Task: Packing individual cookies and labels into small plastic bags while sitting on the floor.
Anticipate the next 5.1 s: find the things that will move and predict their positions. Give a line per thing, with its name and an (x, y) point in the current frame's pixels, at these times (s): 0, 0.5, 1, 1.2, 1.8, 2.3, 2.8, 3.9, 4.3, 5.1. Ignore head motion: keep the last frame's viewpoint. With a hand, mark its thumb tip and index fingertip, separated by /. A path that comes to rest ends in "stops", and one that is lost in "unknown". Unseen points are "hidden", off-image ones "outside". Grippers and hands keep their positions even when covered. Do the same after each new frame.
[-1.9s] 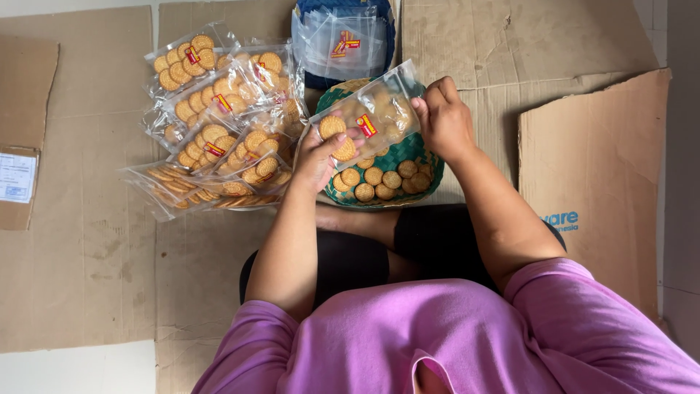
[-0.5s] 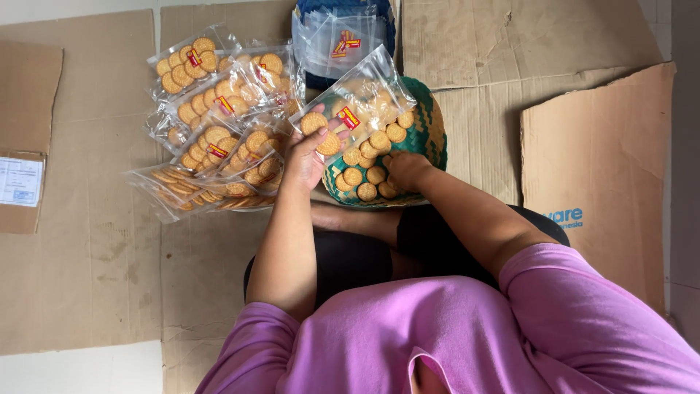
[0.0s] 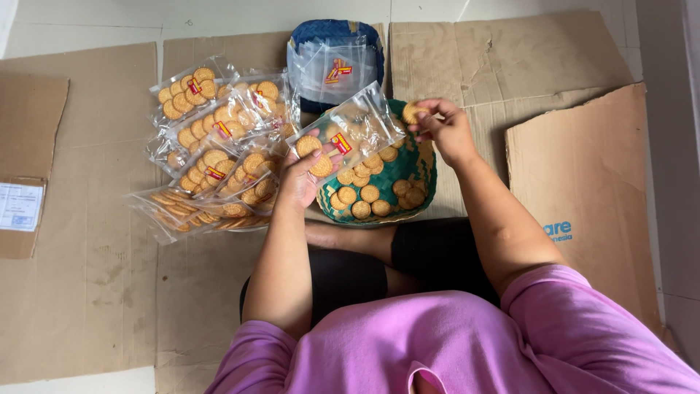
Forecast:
clear plastic bag with red label: (346, 136) (350, 139) (351, 143) (350, 143) (356, 144) (355, 147) (356, 144) (359, 148) (358, 148) (352, 147)
round golden cookie: (413, 113) (405, 108) (409, 115) (411, 115) (394, 134) (372, 149) (370, 148) (353, 145) (346, 148) (335, 148)
left hand: (317, 152)/(312, 131) (319, 152)/(315, 132) (320, 154)/(318, 133) (320, 155)/(317, 133) (327, 155)/(321, 133) (331, 160)/(325, 135) (334, 158)/(327, 136) (345, 161)/(340, 148) (343, 157)/(335, 148) (332, 150)/(333, 152)
right hand: (421, 112)/(418, 104) (414, 107)/(417, 95) (417, 109)/(415, 102) (419, 108)/(416, 100) (397, 122)/(403, 121) (383, 163)/(376, 134) (378, 153)/(376, 132) (365, 157)/(368, 143) (362, 158)/(364, 140) (370, 167)/(356, 146)

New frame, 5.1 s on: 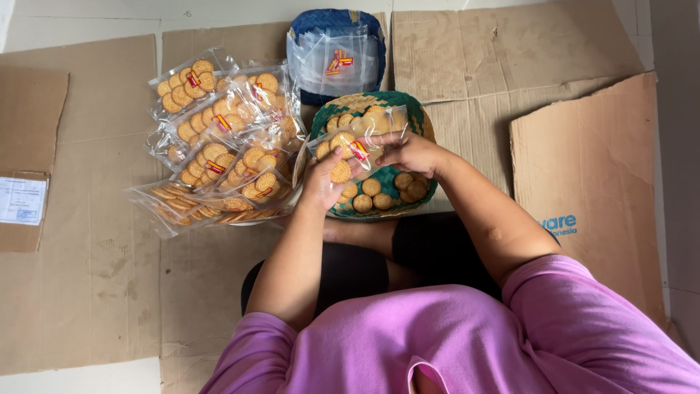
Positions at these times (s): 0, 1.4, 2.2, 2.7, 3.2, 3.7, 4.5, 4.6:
clear plastic bag with red label: (359, 143) (343, 127) (344, 134) (347, 135) (347, 135) (349, 137) (355, 144) (354, 142)
round golden cookie: (342, 144) (321, 132) (323, 139) (326, 140) (327, 139) (328, 140) (336, 145) (334, 143)
round golden cookie: hidden hidden (404, 121) (402, 112) (404, 113) (381, 129) (368, 153) (366, 151)
left hand: (339, 147)/(340, 148) (309, 138)/(316, 131) (312, 144)/(316, 141) (317, 144)/(319, 141) (316, 144)/(318, 141) (317, 145)/(321, 141) (328, 148)/(328, 142) (327, 147)/(327, 140)
right hand: (377, 163)/(364, 142) (394, 183)/(404, 170) (414, 120)/(409, 113) (415, 107)/(414, 99) (414, 107)/(413, 99) (387, 135)/(389, 108) (381, 159)/(369, 135) (380, 154)/(374, 137)

